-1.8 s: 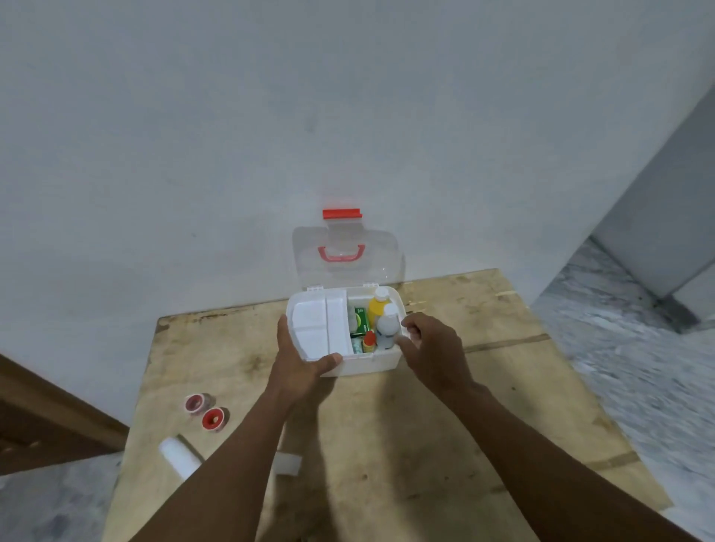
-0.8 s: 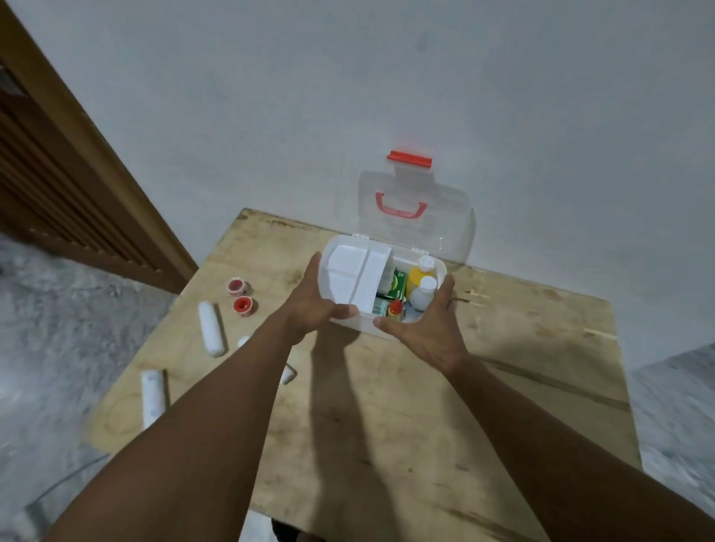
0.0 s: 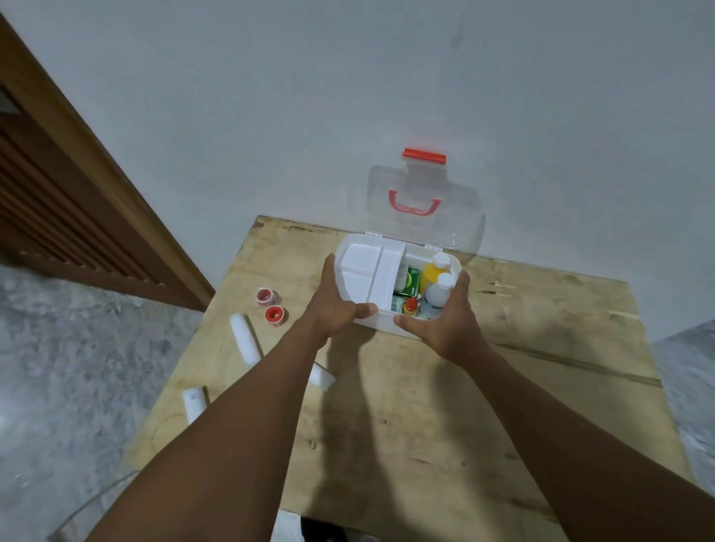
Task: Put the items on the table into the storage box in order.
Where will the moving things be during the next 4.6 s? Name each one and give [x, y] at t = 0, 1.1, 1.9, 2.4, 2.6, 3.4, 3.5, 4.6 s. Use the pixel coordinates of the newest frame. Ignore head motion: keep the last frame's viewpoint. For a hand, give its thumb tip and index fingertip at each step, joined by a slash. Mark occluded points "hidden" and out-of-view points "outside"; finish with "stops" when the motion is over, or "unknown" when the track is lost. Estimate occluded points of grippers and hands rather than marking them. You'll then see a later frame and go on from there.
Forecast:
white bandage roll: [195, 407] [197, 414] [281, 352] [301, 310] [329, 276] [423, 270] [430, 275] [444, 310]
white bandage roll: [316, 374] [316, 374] [301, 347] [319, 308] [342, 277] [422, 286] [429, 288] [426, 313]
left hand: [378, 310]/[351, 266] [269, 378]/[191, 400] [311, 361]/[289, 353] [311, 313]/[297, 312] [352, 278]/[334, 272] [426, 284]/[432, 266] [427, 292]/[440, 276] [396, 271]/[396, 265]
right hand: [390, 315]/[450, 270] [397, 321]/[453, 265] [400, 321]/[460, 264] [396, 325]/[457, 263] [396, 327]/[456, 260] [430, 337]/[439, 261] [431, 338]/[440, 259] [410, 326]/[450, 260]

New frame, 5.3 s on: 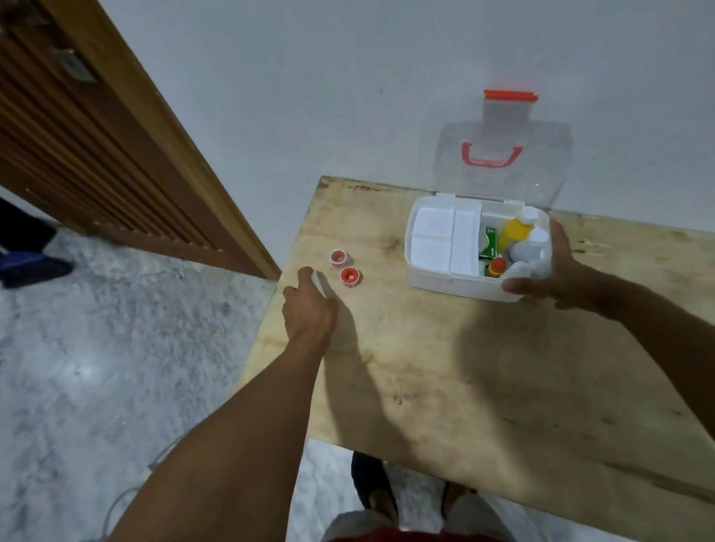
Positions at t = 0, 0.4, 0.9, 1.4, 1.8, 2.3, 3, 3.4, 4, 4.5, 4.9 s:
white bandage roll: [318, 285] [353, 220] [438, 221] [466, 227] [463, 239] stops
small pale red tape roll: [338, 257] [338, 257] [338, 257] [338, 257] [338, 257] [341, 255] [389, 186] [445, 211] [438, 206] stops
small bright red tape roll: [350, 276] [350, 276] [350, 276] [350, 276] [350, 276] [354, 271] hidden hidden [427, 246] [423, 236] [423, 236]
left hand: [327, 293]/[310, 273] [364, 235]/[347, 200] [449, 238]/[440, 202] [485, 245]/[460, 208] [423, 224]/[405, 207] [371, 258]/[333, 254] [397, 190]/[387, 175] [446, 214]/[441, 208] [455, 246]/[420, 206] [475, 276]/[416, 208] [469, 268]/[441, 210]
right hand: [499, 287]/[531, 217] [503, 286]/[537, 213] [508, 293]/[545, 219] [506, 290]/[540, 217] [504, 292]/[539, 221] [504, 290]/[535, 217] [505, 284]/[552, 217] [498, 288]/[526, 216] [502, 290]/[540, 215] [500, 287]/[539, 215] [492, 284]/[530, 212]

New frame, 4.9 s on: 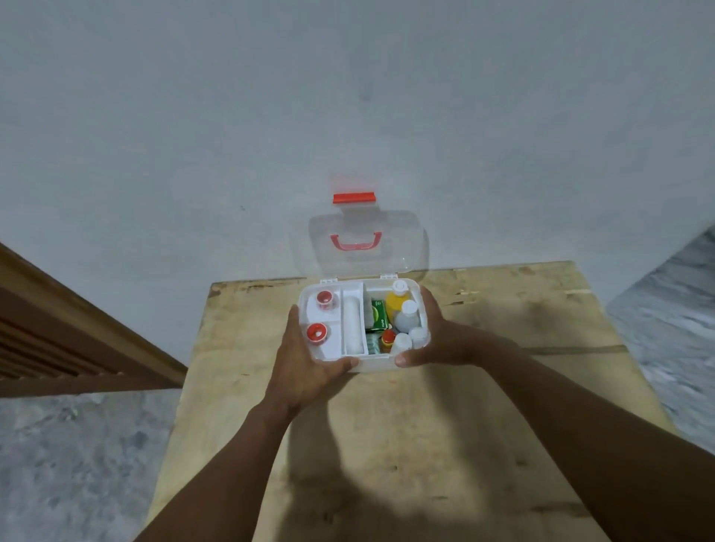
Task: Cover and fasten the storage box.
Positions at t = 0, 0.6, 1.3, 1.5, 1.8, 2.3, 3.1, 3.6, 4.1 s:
white storage box with clear hinged lid and red handle: [363, 323] [355, 320] [356, 332] [359, 329] [358, 327] [360, 327] [362, 328] [369, 320] [368, 296]
left hand: [361, 358]/[324, 307] [353, 357]/[314, 301] [350, 359]/[308, 317] [352, 357]/[305, 317] [354, 362]/[302, 319] [351, 375]/[317, 309] [370, 369]/[314, 310] [368, 354]/[310, 307] [366, 324]/[312, 288]
right hand: [386, 365]/[405, 284] [372, 212]/[372, 190] [386, 320]/[377, 296] [394, 347]/[387, 345] [388, 359]/[384, 355] [384, 384]/[390, 376] [375, 372]/[419, 303] [383, 361]/[426, 300] [383, 333]/[421, 281]

